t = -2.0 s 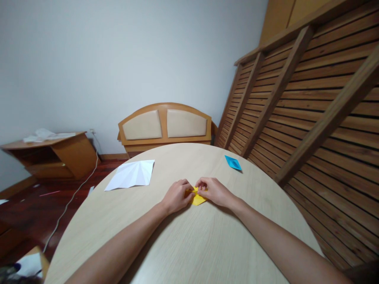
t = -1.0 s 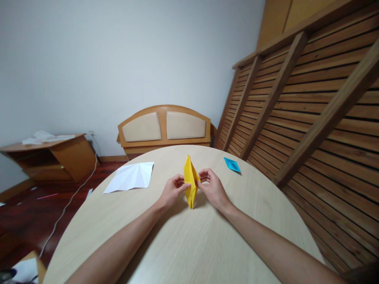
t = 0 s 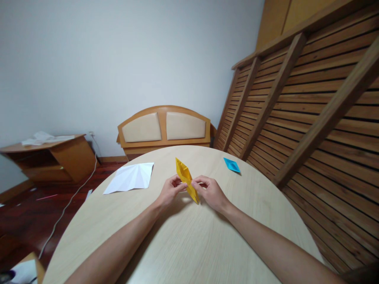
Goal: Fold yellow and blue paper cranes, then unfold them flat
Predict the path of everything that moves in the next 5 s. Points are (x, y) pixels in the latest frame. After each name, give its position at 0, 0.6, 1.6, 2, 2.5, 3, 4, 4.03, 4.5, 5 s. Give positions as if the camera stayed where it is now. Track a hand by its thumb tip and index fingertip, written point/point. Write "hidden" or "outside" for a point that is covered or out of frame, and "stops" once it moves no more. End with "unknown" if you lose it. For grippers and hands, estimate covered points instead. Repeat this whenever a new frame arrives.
yellow paper crane: (188, 181) (187, 183) (191, 184) (191, 184) (191, 185) (192, 185) (195, 185) (195, 185) (188, 175) (194, 174)
right hand: (191, 182)/(188, 186) (190, 184)/(188, 185) (192, 182)/(194, 180) (195, 183)/(192, 184) (195, 180)/(191, 183) (193, 184)/(193, 178) (193, 185)/(190, 178) (193, 185)/(191, 177) (198, 179)/(199, 179) (189, 184)/(192, 184)

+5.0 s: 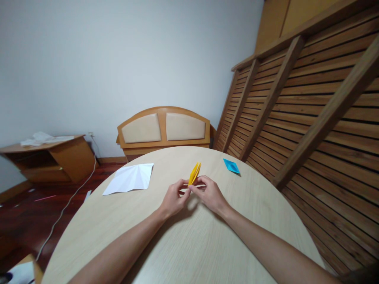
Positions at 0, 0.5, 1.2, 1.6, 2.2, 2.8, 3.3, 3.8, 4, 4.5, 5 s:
yellow paper crane: (194, 175) (190, 176) (189, 174) (187, 176) (186, 177) (190, 187) (190, 180) (190, 181) (191, 182) stops
left hand: (193, 188)/(194, 185) (191, 187)/(193, 187) (189, 184)/(187, 186) (192, 188)/(188, 180) (192, 187)/(189, 183) (189, 186)/(189, 181) (191, 185)/(189, 189) (189, 185)/(186, 179) (188, 185)/(189, 186) (189, 187)/(186, 183) (190, 188)/(188, 182)
right hand: (189, 185)/(191, 185) (191, 185)/(191, 186) (193, 183)/(192, 183) (191, 186)/(191, 186) (191, 185)/(190, 183) (194, 185)/(193, 184) (193, 186)/(196, 179) (194, 184)/(192, 183) (196, 184)/(192, 186) (194, 185)/(193, 183) (194, 186)/(195, 179)

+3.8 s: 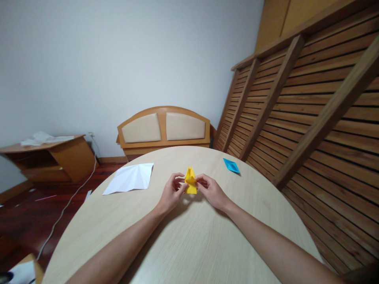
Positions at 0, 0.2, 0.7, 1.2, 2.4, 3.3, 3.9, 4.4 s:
yellow paper crane: (191, 181) (191, 181) (191, 181) (191, 184) (190, 185) (194, 194) stops
left hand: (189, 184)/(186, 178) (189, 185)/(189, 185) (189, 186)/(186, 183) (190, 188)/(188, 181) (189, 184)/(190, 184) (193, 191)/(193, 189) stops
right hand: (194, 183)/(192, 183) (196, 184)/(192, 185) (194, 184)/(194, 183) (194, 185)/(195, 179) (193, 186)/(193, 184) (198, 180)/(198, 183) (201, 186)/(197, 183) (201, 187)/(199, 186)

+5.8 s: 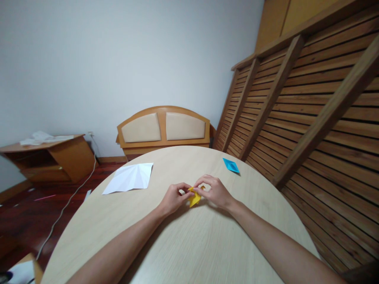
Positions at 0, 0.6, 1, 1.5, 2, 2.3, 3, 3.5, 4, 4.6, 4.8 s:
yellow paper crane: (195, 196) (191, 187) (191, 189) (223, 169) (232, 172) stops
creased white paper sheet: (130, 177) (130, 177) (130, 177) (130, 177) (131, 178) (142, 178) (179, 200) (179, 189) (180, 184) stops
left hand: (194, 193)/(195, 192) (189, 186)/(190, 186) (190, 185)/(189, 185) (174, 182)/(173, 176) (157, 179)/(151, 176) (165, 181)/(162, 181) (198, 209)/(199, 215) (184, 190)/(183, 189) (186, 197)/(185, 199) (182, 198)/(192, 188) (183, 201)/(191, 199)
right hand: (194, 189)/(194, 189) (193, 188)/(194, 187) (194, 188)/(195, 191) (224, 171)/(226, 173) (233, 172)/(238, 174) (232, 168)/(242, 169) (196, 192)/(191, 184) (197, 216)/(191, 194) (195, 204)/(193, 190) (196, 192)/(191, 187) (195, 193)/(195, 181)

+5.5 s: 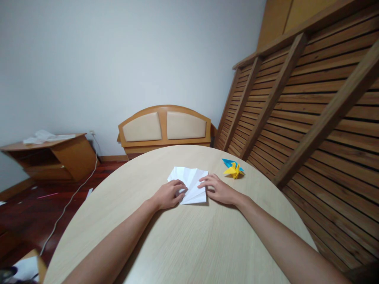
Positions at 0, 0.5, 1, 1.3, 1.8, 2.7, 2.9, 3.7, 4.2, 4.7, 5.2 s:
creased white paper sheet: (189, 184) (192, 183) (191, 184) (187, 181) (185, 182) (185, 184) (183, 184) (178, 186) (178, 187) (179, 186) (176, 193)
left hand: (184, 195)/(188, 191) (186, 201)/(192, 190) (186, 204)/(192, 196) (189, 199)/(190, 196) (184, 191)/(189, 182) (188, 198)/(195, 195) (189, 197)/(194, 196) (188, 198)/(191, 196) stops
right hand: (207, 192)/(198, 189) (195, 189)/(194, 184) (196, 193)/(192, 192) (193, 201)/(191, 196) (197, 202)/(191, 194) (198, 190)/(196, 179) (196, 195)/(192, 186) (199, 196)/(193, 194) (200, 188)/(206, 193) (200, 192)/(198, 191) (198, 194)/(196, 196)

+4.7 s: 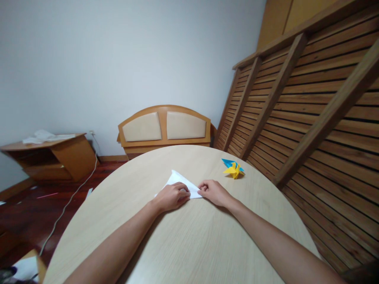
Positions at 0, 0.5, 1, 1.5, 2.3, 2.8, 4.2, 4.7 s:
creased white paper sheet: (179, 186) (176, 193) (176, 193) (177, 192) (180, 193) (178, 190) (190, 186) (187, 183)
left hand: (189, 198)/(191, 198) (188, 197)/(189, 197) (186, 194)/(188, 195) (186, 191)/(189, 193) (188, 199)/(189, 195) (185, 194)/(191, 189) (184, 186)/(182, 189) (174, 179)/(175, 179)
right hand: (200, 192)/(198, 191) (198, 194)/(196, 196) (195, 194)/(195, 197) (196, 195)/(193, 195) (199, 192)/(194, 187) (197, 189)/(193, 190) (200, 186)/(197, 185) (209, 186)/(210, 188)

